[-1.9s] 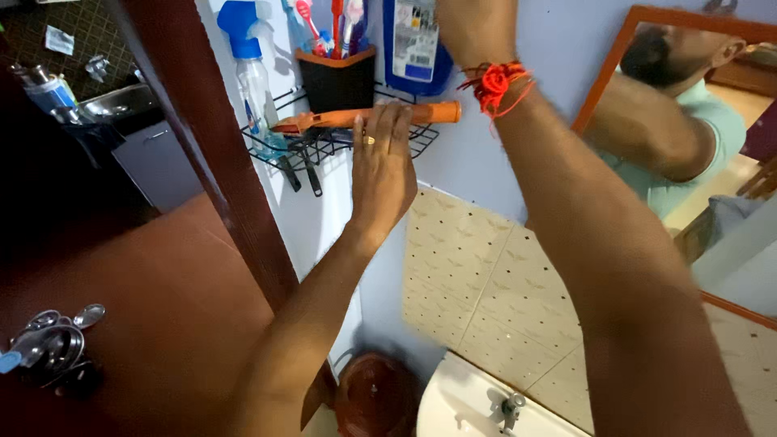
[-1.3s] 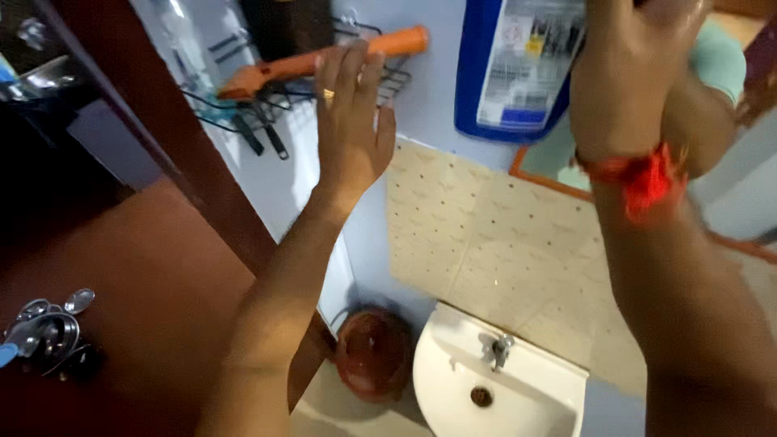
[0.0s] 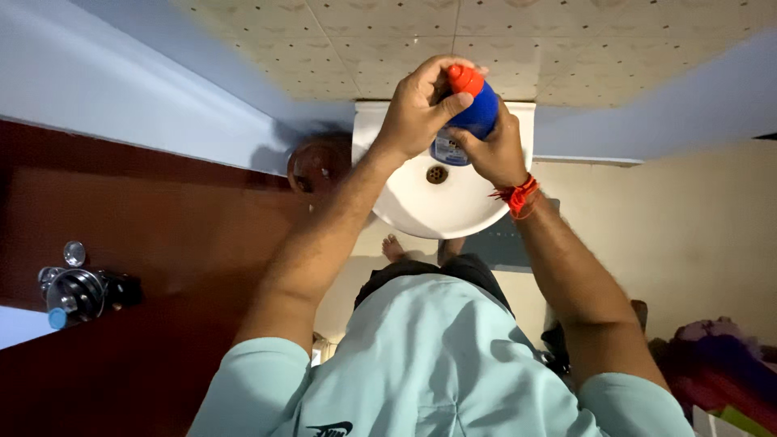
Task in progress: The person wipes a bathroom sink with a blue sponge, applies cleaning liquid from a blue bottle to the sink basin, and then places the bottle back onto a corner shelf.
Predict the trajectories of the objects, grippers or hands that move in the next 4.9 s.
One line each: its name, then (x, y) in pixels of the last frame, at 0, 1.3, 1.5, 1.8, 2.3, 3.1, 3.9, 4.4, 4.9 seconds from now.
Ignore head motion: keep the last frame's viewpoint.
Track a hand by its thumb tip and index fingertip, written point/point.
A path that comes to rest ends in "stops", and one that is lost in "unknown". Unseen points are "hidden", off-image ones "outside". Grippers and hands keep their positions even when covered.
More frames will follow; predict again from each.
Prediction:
blue cleaner bottle: (465, 125) (472, 163) (464, 169) (452, 177) (459, 174) (467, 179) (462, 179) (455, 185) (444, 200)
red bottle cap: (465, 80) (474, 127) (461, 138) (462, 139) (464, 141) (429, 116) (389, 166) stops
left hand: (469, 96)/(470, 66) (486, 134)/(479, 119) (477, 134)/(469, 132) (471, 123)/(455, 134) (472, 152)/(480, 128) (452, 114)/(441, 116) (406, 164)/(401, 164) (400, 166)/(395, 164) (399, 169)/(395, 168)
right hand: (450, 131)/(467, 94) (459, 168)/(476, 144) (451, 177)/(465, 152) (441, 180)/(459, 157) (450, 178)/(467, 158) (461, 180)/(475, 159) (458, 158)/(465, 158) (450, 165)/(461, 165) (440, 181)/(450, 181)

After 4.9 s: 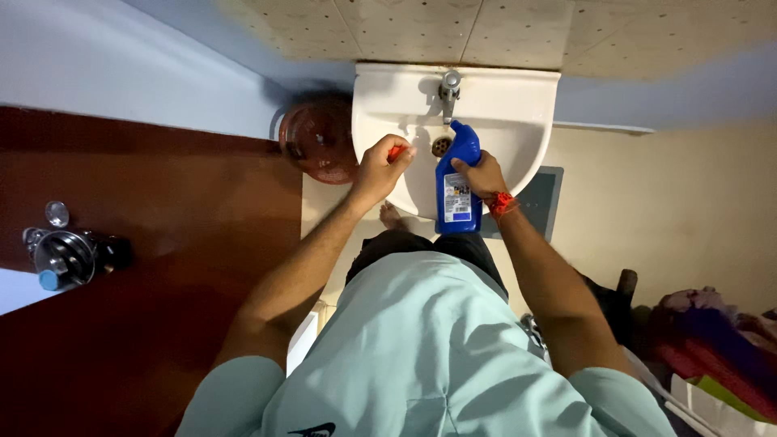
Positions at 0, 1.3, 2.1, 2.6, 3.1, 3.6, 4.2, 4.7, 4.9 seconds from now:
blue cleaner bottle: (458, 181) (510, 183) (550, 198) (562, 221) (548, 244) (532, 258) (498, 255) (472, 240) (461, 226)
red bottle cap: (396, 152) (407, 157) (411, 169) (409, 172) (407, 178) (404, 179) (388, 165) (377, 158) (371, 157)
left hand: (413, 152)/(408, 150) (424, 157)/(419, 156) (429, 169)/(425, 168) (426, 172)/(421, 172) (423, 178)/(418, 177) (420, 179)/(416, 178) (402, 165)/(397, 160) (390, 156)/(384, 150) (383, 156)/(377, 149)
right hand: (454, 161)/(465, 159) (515, 158)/(521, 162) (542, 177)/(560, 177) (545, 201)/(567, 201) (530, 226)/(551, 218) (510, 240)/(530, 227) (478, 241)/(494, 229) (450, 227)/(469, 212) (439, 216)/(456, 200)

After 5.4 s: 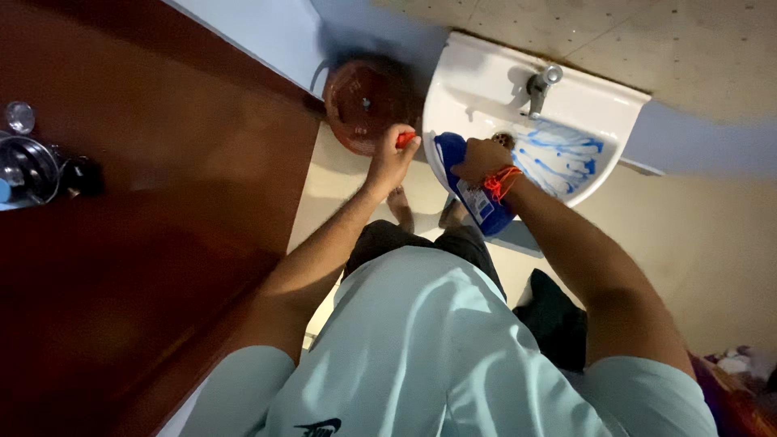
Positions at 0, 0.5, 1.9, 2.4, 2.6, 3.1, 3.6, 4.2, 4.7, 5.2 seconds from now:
blue cleaner bottle: (474, 185) (468, 148) (480, 181) (490, 182) (508, 190) (509, 220) (484, 208) (522, 208) (523, 165) (542, 169)
red bottle cap: (404, 140) (403, 139) (433, 147) (433, 150) (437, 151) (443, 156) (423, 151) (428, 151) (423, 152) (432, 149)
left hand: (418, 138)/(411, 130) (416, 139)/(410, 132) (446, 152)/(439, 143) (446, 155)/(440, 145) (449, 157)/(444, 146) (451, 165)/(449, 148) (432, 160)/(430, 141) (436, 160)/(435, 142) (433, 160)/(432, 142) (441, 159)/(441, 140)
right hand: (454, 170)/(473, 157) (452, 132)/(474, 120) (487, 162)/(499, 165) (509, 164)/(506, 169) (526, 173)/(523, 176) (510, 203)/(511, 200) (478, 191)/(486, 183) (528, 194)/(534, 187) (528, 145)/(540, 144) (549, 150)/(562, 153)

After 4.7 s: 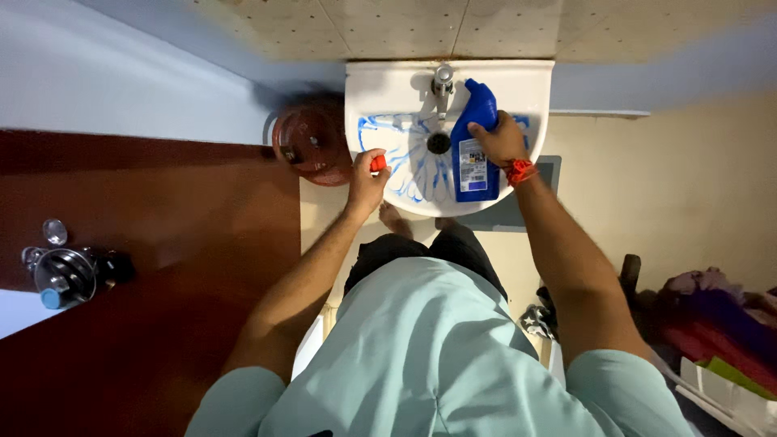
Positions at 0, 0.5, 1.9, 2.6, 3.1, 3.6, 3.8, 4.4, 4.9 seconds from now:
blue cleaner bottle: (476, 146) (494, 144) (437, 178) (421, 158) (433, 170) (451, 156) (459, 160) (475, 165) (482, 163)
red bottle cap: (378, 164) (384, 158) (376, 163) (364, 166) (373, 164) (374, 160) (380, 156) (436, 123) (468, 119)
left hand: (389, 168)/(383, 152) (395, 165)/(390, 148) (387, 168)/(379, 152) (374, 171)/(366, 156) (384, 170)/(377, 154) (384, 166)/(377, 149) (393, 159)/(386, 142) (446, 127)/(447, 120) (483, 138)/(480, 115)
right hand: (471, 126)/(486, 121) (492, 124)/(509, 122) (437, 163)/(445, 154) (427, 134)/(437, 138) (436, 152)/(450, 147) (454, 148)/(466, 133) (461, 159)/(476, 138) (471, 171)/(492, 144) (476, 170)/(496, 134)

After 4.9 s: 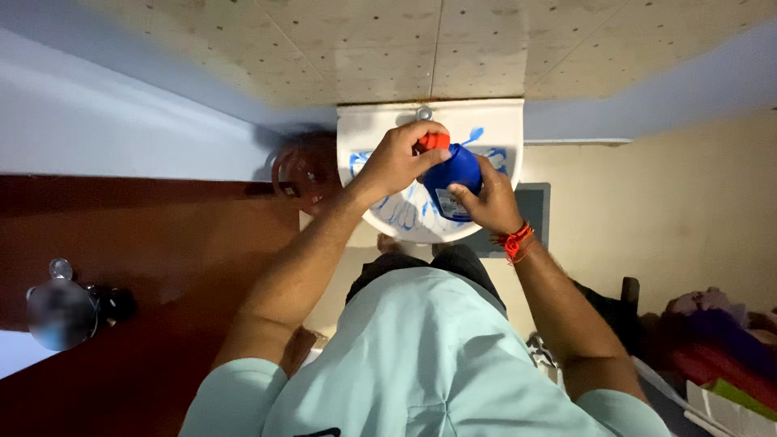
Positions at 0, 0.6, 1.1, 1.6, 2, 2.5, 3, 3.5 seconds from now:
blue cleaner bottle: (453, 182) (456, 179) (453, 178) (454, 178) (453, 179) (450, 182) (452, 195) (413, 174)
red bottle cap: (435, 142) (441, 137) (440, 133) (441, 134) (442, 138) (443, 136) (446, 141) (372, 148)
left hand: (448, 158)/(445, 138) (449, 148)/(452, 132) (449, 146)/(446, 128) (454, 149)/(449, 132) (450, 153)/(456, 125) (454, 148)/(449, 127) (464, 160)/(457, 137) (393, 168)/(385, 142)
right hand: (448, 189)/(464, 156) (450, 185)/(467, 150) (448, 185)/(464, 148) (448, 185)/(464, 149) (450, 184)/(460, 148) (447, 184)/(456, 151) (451, 191)/(457, 158) (410, 189)/(416, 160)

